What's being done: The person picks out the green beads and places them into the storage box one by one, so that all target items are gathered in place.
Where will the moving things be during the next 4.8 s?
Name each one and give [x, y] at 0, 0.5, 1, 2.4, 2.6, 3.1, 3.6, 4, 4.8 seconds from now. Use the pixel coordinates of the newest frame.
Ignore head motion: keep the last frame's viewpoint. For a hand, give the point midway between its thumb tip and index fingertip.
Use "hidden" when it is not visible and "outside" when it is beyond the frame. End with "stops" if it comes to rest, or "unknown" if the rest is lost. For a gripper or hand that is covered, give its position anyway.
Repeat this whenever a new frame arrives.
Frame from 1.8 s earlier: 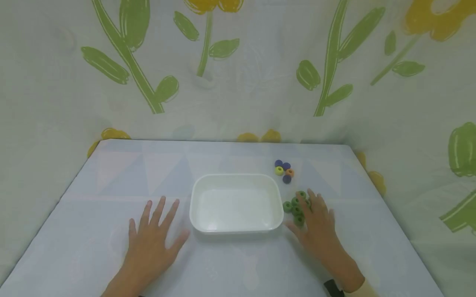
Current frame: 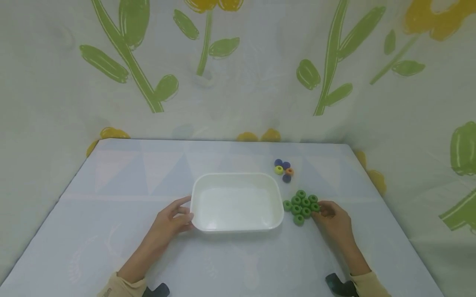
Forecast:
green bead: [315, 207] [314, 199] [265, 192] [210, 227] stops
right hand: [316, 209] [313, 201] [264, 196] [205, 226] [203, 227] [215, 215] [276, 197] [301, 210] [309, 215]

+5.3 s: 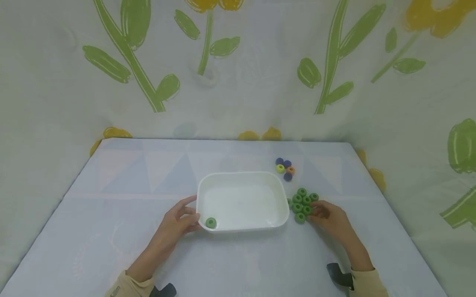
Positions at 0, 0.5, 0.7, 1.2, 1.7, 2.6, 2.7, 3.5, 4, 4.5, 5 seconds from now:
green bead: [307, 210] [307, 210] [308, 209] [315, 202] [276, 192] [232, 214] [230, 215] [221, 222] stops
right hand: [309, 214] [308, 213] [308, 212] [315, 206] [276, 196] [233, 216] [231, 217] [219, 222] [221, 218] [241, 202] [294, 192]

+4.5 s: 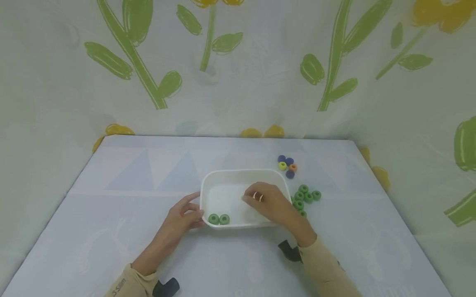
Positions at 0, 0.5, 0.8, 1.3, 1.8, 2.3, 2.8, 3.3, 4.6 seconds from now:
green bead: [316, 195] [316, 195] [316, 195] [316, 195] [316, 194] [316, 194] [316, 191] [276, 184] [224, 207]
right hand: [244, 199] [297, 190] [316, 192] [322, 196] [318, 195] [318, 195] [317, 193] [277, 187] [224, 206]

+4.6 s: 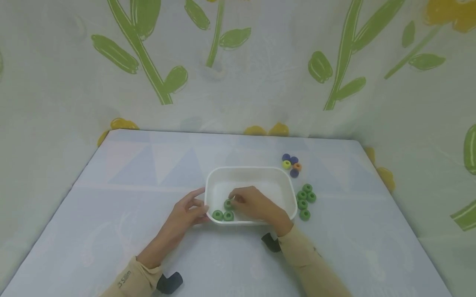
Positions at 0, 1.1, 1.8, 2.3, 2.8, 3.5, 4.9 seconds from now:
green bead: [228, 205] [217, 205] stops
green bead: [304, 214] [304, 214] [304, 214] [304, 214] [304, 214] [304, 213] [302, 196]
right hand: [228, 203] [219, 203] [261, 187] [304, 194] [308, 208] [304, 214] [301, 198]

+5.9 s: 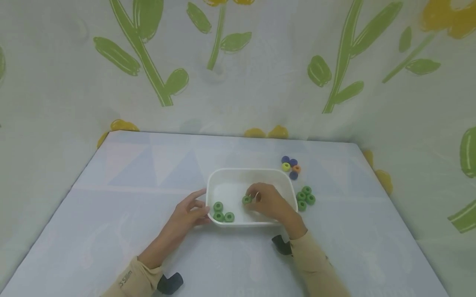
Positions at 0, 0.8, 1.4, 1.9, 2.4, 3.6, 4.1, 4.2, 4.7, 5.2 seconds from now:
green bead: [247, 200] [230, 197] [221, 198] stops
right hand: [245, 203] [230, 200] [224, 200] [220, 200] [226, 195] [298, 195] [305, 198] [307, 198] [311, 198] [314, 198]

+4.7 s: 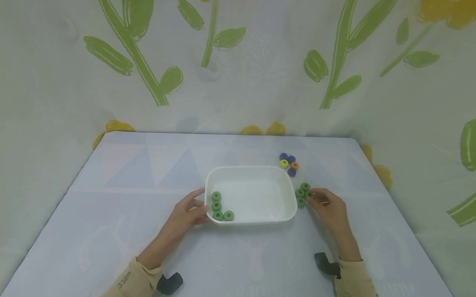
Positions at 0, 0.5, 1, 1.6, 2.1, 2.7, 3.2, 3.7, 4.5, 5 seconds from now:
green bead: [309, 196] [310, 194] [309, 195] [310, 194] [310, 187] [262, 185] [242, 192] [235, 200] [224, 192] [220, 187]
right hand: [309, 195] [312, 196] [310, 197] [309, 197] [309, 188] [262, 188] [241, 195] [233, 202] [225, 198] [222, 198]

